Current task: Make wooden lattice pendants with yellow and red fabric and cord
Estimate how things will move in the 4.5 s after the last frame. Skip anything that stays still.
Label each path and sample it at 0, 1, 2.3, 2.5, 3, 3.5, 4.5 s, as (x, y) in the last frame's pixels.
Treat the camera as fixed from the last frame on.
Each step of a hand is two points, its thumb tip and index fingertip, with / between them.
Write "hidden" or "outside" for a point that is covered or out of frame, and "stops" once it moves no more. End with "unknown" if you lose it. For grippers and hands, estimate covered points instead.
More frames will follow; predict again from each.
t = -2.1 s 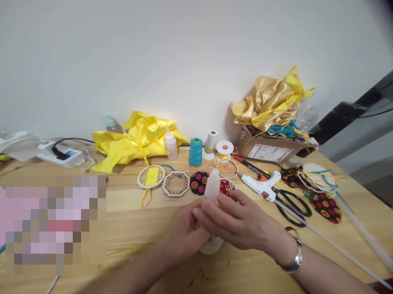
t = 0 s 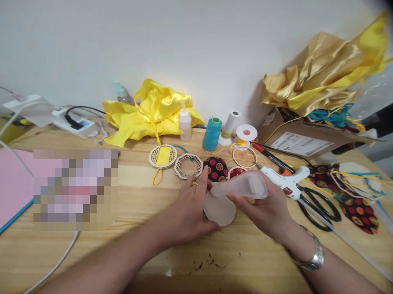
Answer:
translucent squeeze glue bottle: (241, 186) (255, 180) (246, 184) (248, 182) (250, 181) (257, 182) (245, 189)
right hand: (229, 191)/(238, 182) (242, 187)/(248, 180) (232, 189)/(244, 180) (234, 188)/(246, 181) (235, 186)/(246, 180) (242, 189)/(251, 185) (229, 197)/(242, 188)

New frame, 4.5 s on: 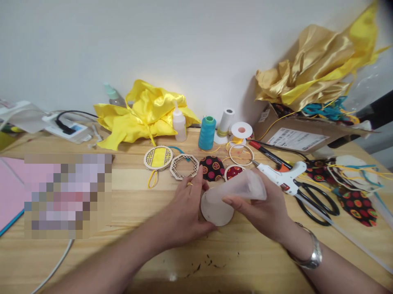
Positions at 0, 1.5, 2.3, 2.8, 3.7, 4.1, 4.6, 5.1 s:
translucent squeeze glue bottle: (239, 188) (235, 190) (239, 195) (239, 198) (238, 207) (244, 211) (254, 203) (254, 203)
left hand: (217, 222)/(207, 165) (218, 221)/(207, 164) (218, 222)/(207, 164) (199, 203)/(199, 163) (200, 208)/(203, 163) stops
right hand: (224, 196)/(237, 186) (219, 199)/(232, 192) (223, 208)/(236, 199) (224, 211)/(236, 199) (223, 224)/(231, 205) (228, 228)/(235, 208) (238, 217)/(249, 206) (239, 217)/(248, 206)

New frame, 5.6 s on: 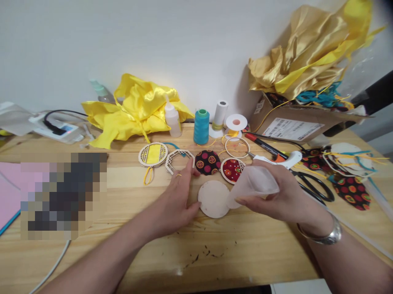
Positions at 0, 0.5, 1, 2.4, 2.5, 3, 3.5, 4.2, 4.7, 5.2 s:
translucent squeeze glue bottle: (252, 185) (235, 198) (241, 198) (236, 170) (239, 169) (248, 168) (250, 175) (238, 194) (239, 182) (241, 184)
right hand: (236, 197)/(245, 184) (221, 215)/(227, 195) (226, 215)/(236, 199) (222, 177)/(237, 172) (225, 176)/(239, 172) (234, 175)/(240, 169) (235, 184)/(245, 178) (225, 210)/(232, 197) (224, 194)/(236, 182) (226, 196)/(237, 186)

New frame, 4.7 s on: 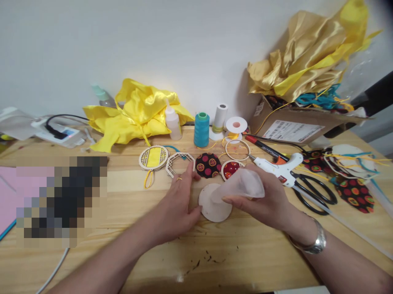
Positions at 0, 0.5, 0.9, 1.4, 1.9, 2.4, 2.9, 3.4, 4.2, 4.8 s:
translucent squeeze glue bottle: (240, 185) (242, 187) (243, 184) (243, 181) (240, 184) (240, 187) (245, 180) (242, 186) (208, 203) (206, 195)
left hand: (198, 204)/(194, 162) (198, 205)/(194, 163) (198, 204)/(195, 162) (197, 204)/(195, 162) (197, 204)/(196, 161) (197, 204)/(195, 162) (197, 204)/(195, 161) (198, 205)/(195, 162) (212, 224)/(223, 204) (211, 211)/(212, 203)
right hand: (225, 197)/(237, 185) (227, 199)/(238, 189) (228, 197)/(237, 184) (227, 195)/(234, 180) (225, 196)/(235, 182) (223, 197)/(234, 186) (229, 194)/(238, 182) (227, 199)/(240, 190) (230, 224)/(209, 213) (210, 204)/(208, 195)

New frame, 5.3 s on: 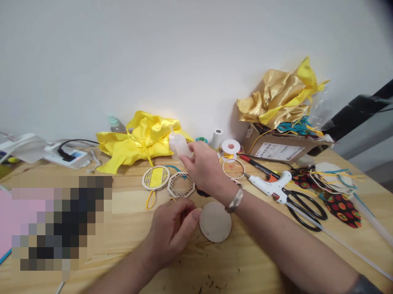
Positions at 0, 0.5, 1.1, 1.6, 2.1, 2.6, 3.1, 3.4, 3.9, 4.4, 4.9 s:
round black fabric piece with red and gold pattern: (202, 192) (202, 192) (202, 192) (202, 192) (206, 185) (208, 191) (212, 201) (212, 200) (186, 178) (187, 181) (187, 182)
left hand: (198, 211)/(196, 219) (196, 208)/(196, 221) (196, 205)/(198, 209) (195, 201)/(194, 196) (196, 202)/(196, 198) (201, 204)/(192, 180) (202, 201)/(202, 199) (199, 199)/(199, 198) (181, 184)/(178, 184) stops
right hand: (183, 155)/(187, 154) (180, 156)/(184, 157) (224, 154)/(225, 162) (230, 186)/(225, 189) (217, 193)/(212, 189) (225, 189)/(220, 189) (221, 196)/(220, 199) (223, 194)/(225, 205) (217, 195)/(214, 201) (204, 195)/(211, 197) (211, 196)/(217, 203)

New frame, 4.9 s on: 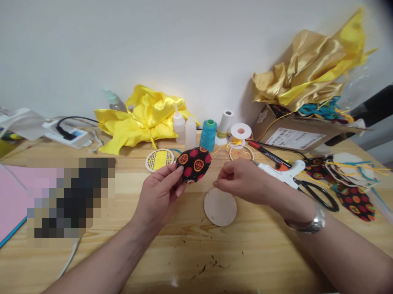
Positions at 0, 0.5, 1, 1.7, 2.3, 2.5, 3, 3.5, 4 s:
round black fabric piece with red and gold pattern: (193, 165) (200, 169) (220, 189) (224, 205) (223, 207) stops
left hand: (187, 170)/(183, 169) (191, 172)/(190, 172) (211, 188)/(210, 193) (212, 202)/(205, 211) (210, 203)/(204, 212) (210, 204)/(204, 212) (208, 203)/(203, 211) (209, 197)/(201, 201) (216, 207)/(219, 209)
right hand: (218, 181)/(224, 189) (227, 151)/(228, 159) (230, 178)/(233, 185) (235, 193)/(241, 201) (235, 196)/(239, 202) (235, 196)/(238, 201) (233, 195)/(237, 202) (234, 188)/(235, 190) (241, 197)/(230, 198)

